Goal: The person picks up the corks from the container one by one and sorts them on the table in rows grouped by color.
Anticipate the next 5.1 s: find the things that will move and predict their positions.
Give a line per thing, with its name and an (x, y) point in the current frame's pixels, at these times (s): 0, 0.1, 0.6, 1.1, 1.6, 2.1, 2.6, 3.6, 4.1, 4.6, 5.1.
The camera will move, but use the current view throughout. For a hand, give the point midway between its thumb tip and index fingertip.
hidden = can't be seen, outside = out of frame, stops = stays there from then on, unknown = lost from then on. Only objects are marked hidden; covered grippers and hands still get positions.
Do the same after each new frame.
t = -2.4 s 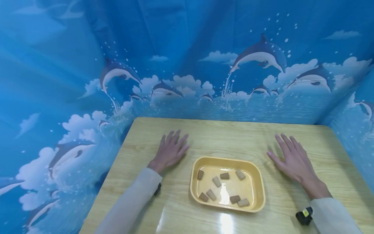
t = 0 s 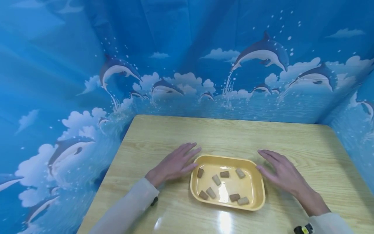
light tan cork: (216, 180) (216, 180) (216, 180) (216, 180) (216, 180) (216, 180) (216, 180) (218, 173) (224, 160) (230, 149) (233, 143)
left hand: (198, 156) (200, 158) (202, 167) (203, 173) stops
right hand: (257, 159) (255, 160) (245, 164) (235, 169) (227, 175) (220, 177) (216, 179) (219, 174) (225, 162) (231, 150) (234, 143)

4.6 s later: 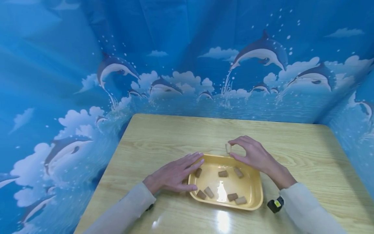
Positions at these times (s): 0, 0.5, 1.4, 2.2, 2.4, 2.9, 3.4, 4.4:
light tan cork: (228, 148) (232, 142) (235, 137) (235, 138) (235, 139) (235, 142) stops
right hand: (229, 149) (233, 143) (236, 138) (236, 139) (236, 140) (235, 142) stops

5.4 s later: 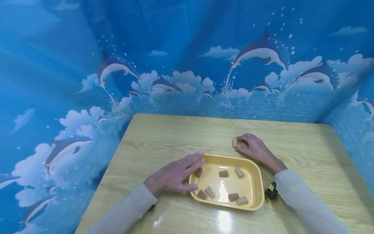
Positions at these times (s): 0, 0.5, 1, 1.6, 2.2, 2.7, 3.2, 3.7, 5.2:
right hand: (236, 143) (238, 144) (241, 144) (238, 149) (229, 160) (221, 170) (217, 177) (212, 184) (209, 192)

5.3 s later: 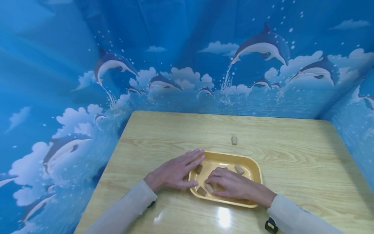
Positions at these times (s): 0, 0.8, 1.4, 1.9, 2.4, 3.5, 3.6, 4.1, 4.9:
light tan cork: (209, 188) (213, 180) (220, 166) (229, 152) (237, 145) (244, 142) stops
right hand: (208, 189) (212, 181) (220, 166) (230, 154) (237, 146) (245, 142) stops

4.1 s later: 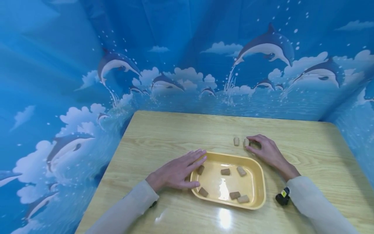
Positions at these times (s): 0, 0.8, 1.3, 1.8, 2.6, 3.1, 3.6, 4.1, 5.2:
right hand: (246, 142) (246, 142) (245, 142) (245, 142) (245, 141) (245, 141) (247, 142) (251, 142) (248, 150)

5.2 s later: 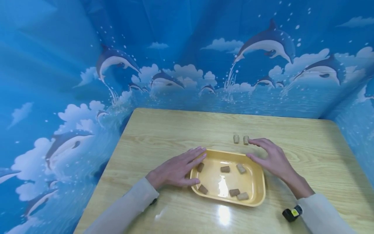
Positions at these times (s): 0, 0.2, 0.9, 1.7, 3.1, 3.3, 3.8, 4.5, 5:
light tan cork: (241, 168) (241, 168) (241, 168) (241, 168) (239, 168) (238, 170) (237, 170) (236, 172) (233, 172)
right hand: (248, 148) (248, 149) (246, 161) (241, 168) (238, 167) (236, 169) (236, 169) (235, 176) (229, 173)

